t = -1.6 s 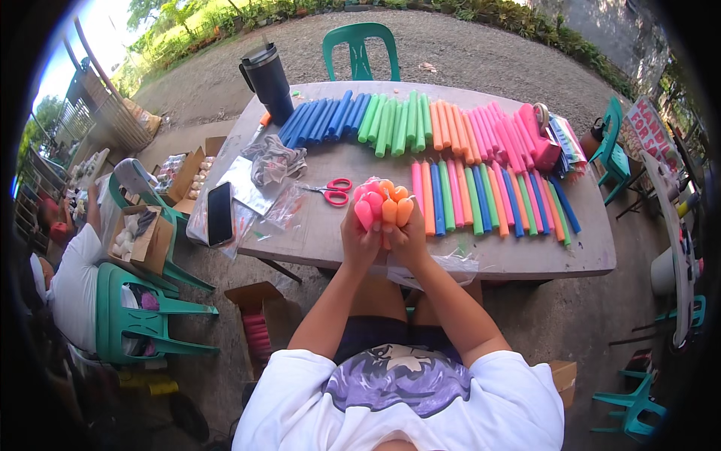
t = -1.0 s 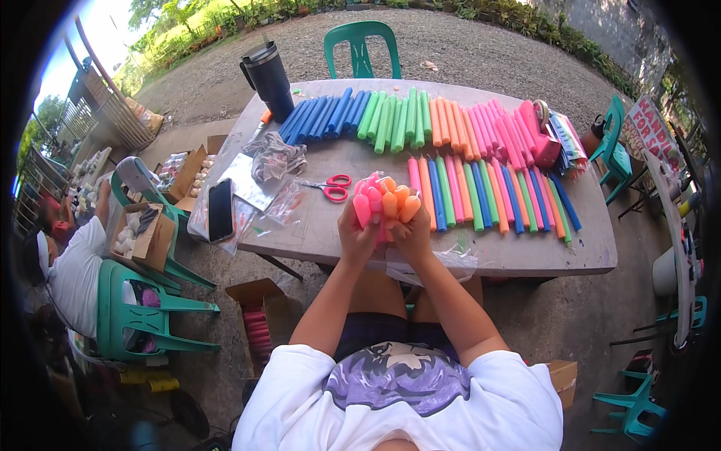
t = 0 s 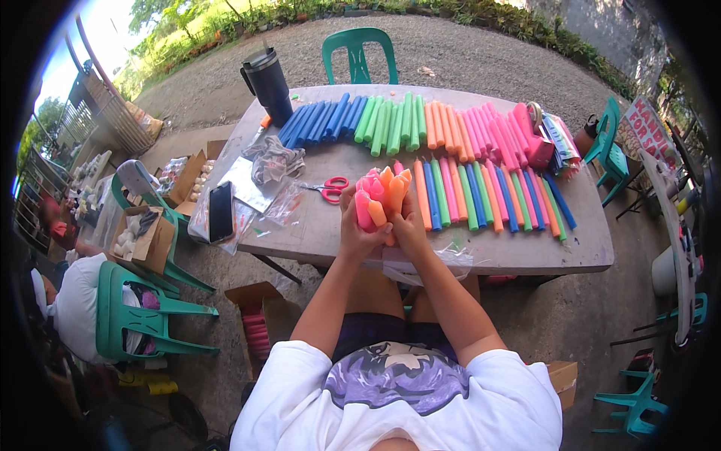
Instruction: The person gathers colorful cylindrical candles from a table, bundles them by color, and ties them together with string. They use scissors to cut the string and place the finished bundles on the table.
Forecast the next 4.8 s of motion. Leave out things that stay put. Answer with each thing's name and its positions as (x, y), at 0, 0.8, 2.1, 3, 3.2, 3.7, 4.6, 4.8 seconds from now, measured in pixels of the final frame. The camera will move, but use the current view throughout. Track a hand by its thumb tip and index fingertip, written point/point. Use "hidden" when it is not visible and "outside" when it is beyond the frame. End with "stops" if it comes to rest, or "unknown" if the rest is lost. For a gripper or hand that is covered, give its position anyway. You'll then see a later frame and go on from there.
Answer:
bunch of pink and orange candles: (381, 200) (363, 206) (352, 224) (510, 248) (525, 259) (528, 266) (354, 194) (356, 197)
left hand: (392, 225)/(371, 188) (365, 209)/(361, 204) (375, 222)/(369, 213) (479, 159)/(461, 147) (482, 130)/(462, 114) (514, 164)/(495, 137) (366, 199)/(361, 188) (367, 201)/(362, 189)
right hand: (385, 207)/(389, 184) (373, 212)/(380, 195) (438, 116)/(454, 114) (487, 282)/(496, 258) (502, 294)/(512, 273) (504, 298)/(513, 278) (399, 128)/(423, 111) (402, 131)/(427, 112)

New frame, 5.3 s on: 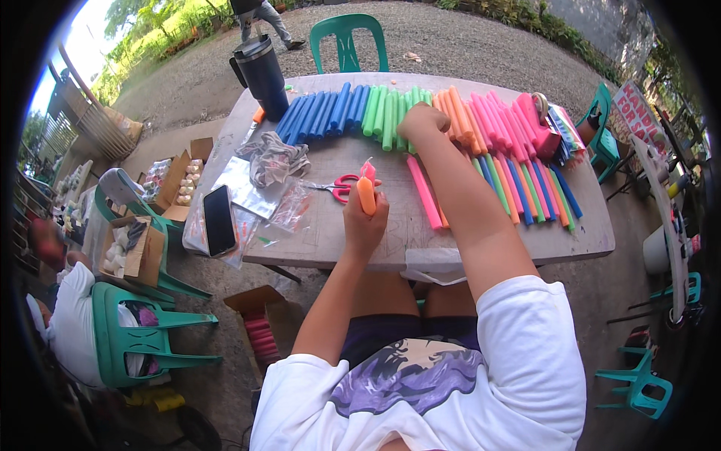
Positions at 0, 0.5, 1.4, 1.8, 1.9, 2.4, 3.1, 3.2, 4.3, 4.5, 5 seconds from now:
bunch of pink and orange candles: (366, 191) (358, 187) (377, 199) (382, 202) (382, 202) (376, 207) (339, 216) (339, 213) (345, 211) (351, 210) (390, 220)
bunch of green candles: (416, 118) (426, 119) (419, 198) (423, 201) (422, 200) (419, 203) (390, 177) stops
bunch of green candles: hidden hidden hidden hidden hidden hidden hidden hidden (394, 88) (400, 119) (419, 211)
left hand: (381, 196)/(376, 185) (376, 192)/(370, 182) (418, 219)/(395, 190) (421, 224)/(392, 190) (419, 223)/(391, 191) (398, 217)/(383, 198) (357, 205)/(352, 201) (358, 204)/(353, 199) (368, 204)/(358, 196) (374, 208)/(363, 197) (407, 222)/(396, 206)
right hand: (406, 130)/(429, 112) (417, 128)/(431, 116) (387, 236)/(400, 188) (390, 237)/(396, 194) (390, 237)/(396, 194) (388, 236)/(391, 199) (397, 191)/(402, 173) (408, 192)/(413, 176) (391, 107)/(407, 90) (392, 156)/(404, 122) (399, 232)/(404, 198)

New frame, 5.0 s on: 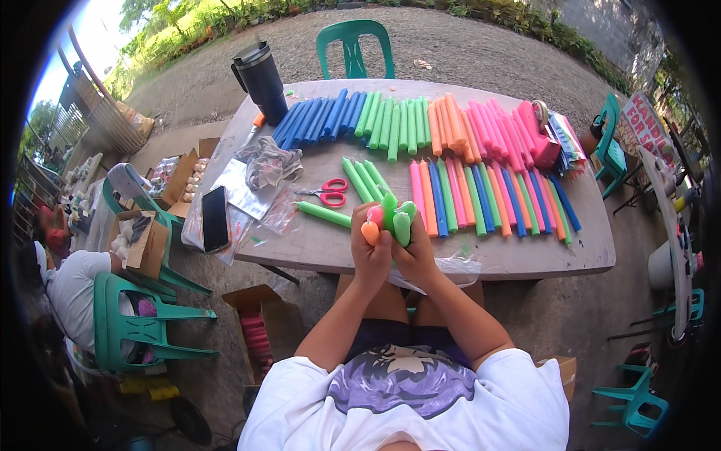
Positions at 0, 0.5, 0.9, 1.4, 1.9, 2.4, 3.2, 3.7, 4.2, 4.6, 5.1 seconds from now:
bunch of pink and orange candles: (373, 227) (382, 229) (381, 228) (384, 229) (308, 230) (324, 226) (325, 227) (325, 225) (363, 218) (378, 225) (381, 232)
bunch of green candles: (399, 219) (405, 225) (403, 223) (405, 221) (346, 179) stops
bunch of green candles: hidden hidden hidden hidden hidden (413, 116) (407, 117) (403, 131) (387, 219) (399, 227) (401, 227)
left hand: (388, 229)/(381, 213) (400, 249)/(388, 215) (399, 249)/(387, 218) (399, 237)/(391, 221) (317, 214)/(320, 217) (335, 216)/(336, 216) (336, 218)/(336, 216) (345, 216)/(334, 205) (410, 236)/(373, 198) (417, 252)/(378, 206) (401, 245)/(371, 212)
right hand: (383, 239)/(389, 206) (421, 241)/(386, 209) (433, 229)/(383, 213) (405, 246)/(390, 222) (349, 198)/(362, 185) (377, 136)/(404, 119) (403, 143)/(409, 115) (408, 173)/(415, 143) (381, 259)/(393, 213) (383, 258)/(397, 213) (384, 267)/(386, 219)

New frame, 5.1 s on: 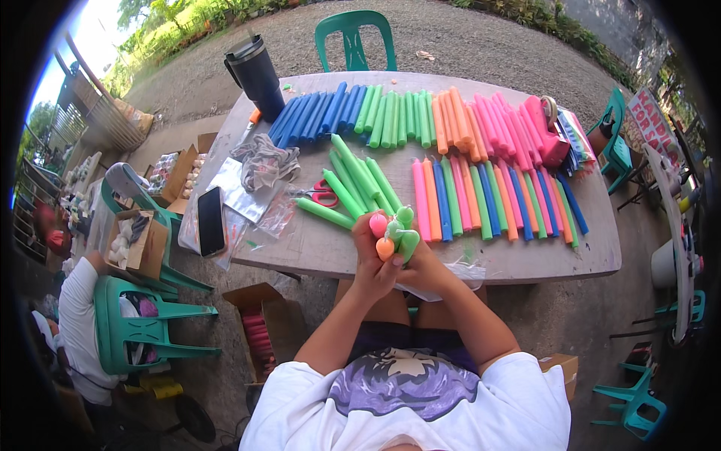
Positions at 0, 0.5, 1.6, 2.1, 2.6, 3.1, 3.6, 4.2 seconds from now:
bunch of pink and orange candles: (382, 237) (328, 227) (334, 227) (338, 227) (360, 221) (357, 233) (366, 227) (378, 234)
bunch of green candles: (402, 231) (350, 174) (363, 164) stops
bunch of green candles: (372, 113) (372, 113) (377, 107) (397, 99) (384, 188) (399, 227) (392, 225) (405, 226)
left hand: (402, 251)/(371, 215) (332, 214)/(318, 201) (333, 209)/(327, 199) (338, 208)/(329, 197) (382, 225)/(357, 193) (403, 238)/(366, 201) (410, 248)/(384, 208) (401, 243)/(388, 212)
right hand: (385, 272)/(387, 221) (354, 208)/(367, 195) (363, 118)/(394, 94) (390, 106)/(405, 95) (376, 232)/(392, 176) (379, 254)/(394, 199) (379, 260)/(381, 214) (386, 267)/(376, 222)

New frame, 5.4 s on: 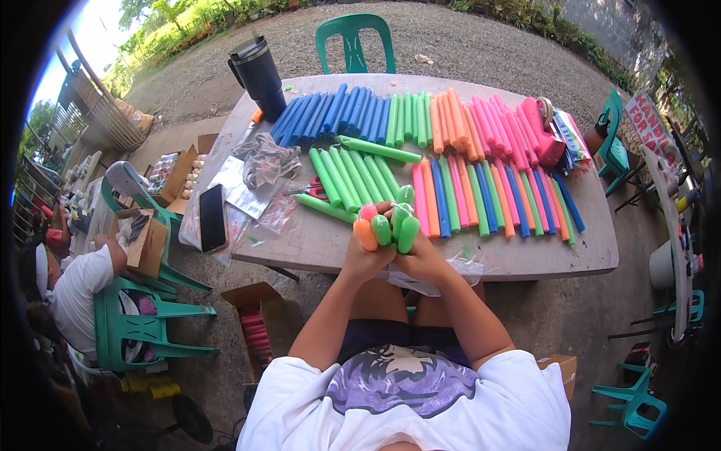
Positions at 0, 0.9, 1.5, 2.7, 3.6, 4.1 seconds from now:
bunch of pink and orange candles: (366, 228) (315, 229) (305, 217) (315, 203) stops
bunch of green candles: (340, 178) (340, 178) (340, 178) (342, 166) (402, 131) (415, 116)
bunch of green candles: (397, 223) (412, 149) (402, 112) (403, 120) hidden hidden
left hand: (396, 246)/(391, 207) (329, 219)/(341, 220) (325, 210)/(321, 209) (334, 205)/(320, 193) (335, 209)/(322, 201) (338, 209)/(323, 198)
right hand: (382, 257)/(383, 211) (401, 178)/(408, 159) (392, 121)/(404, 104) (350, 194)/(370, 141) (397, 142)/(411, 116) (416, 113)/(425, 96)

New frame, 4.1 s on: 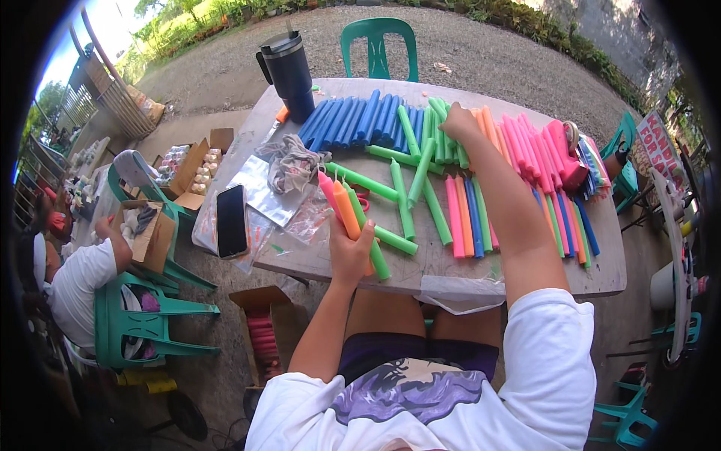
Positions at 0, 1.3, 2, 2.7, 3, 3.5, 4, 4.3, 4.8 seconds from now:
bunch of pink and orange candles: (349, 215) (328, 225) (314, 238) (337, 221) (343, 217) (364, 213) (369, 214) (399, 209) (411, 210)
bunch of green candles: (418, 203) (382, 165) (359, 231) (428, 133) (433, 137) (435, 127) stops
left hand: (370, 221)/(354, 208) (349, 219)/(337, 213) (328, 228)/(319, 223) (360, 220)/(340, 207) (365, 222)/(346, 206) (377, 221)/(353, 192) (381, 224)/(358, 195) (409, 224)/(385, 187) (419, 202)/(400, 180)
right hand: (446, 126)/(455, 109) (390, 194)/(397, 172) (377, 256)/(377, 220) (426, 118)/(429, 112) (444, 109)/(446, 109) (410, 175)/(423, 131) (414, 152)/(434, 125) (450, 219)/(463, 190) (478, 244)/(485, 226)

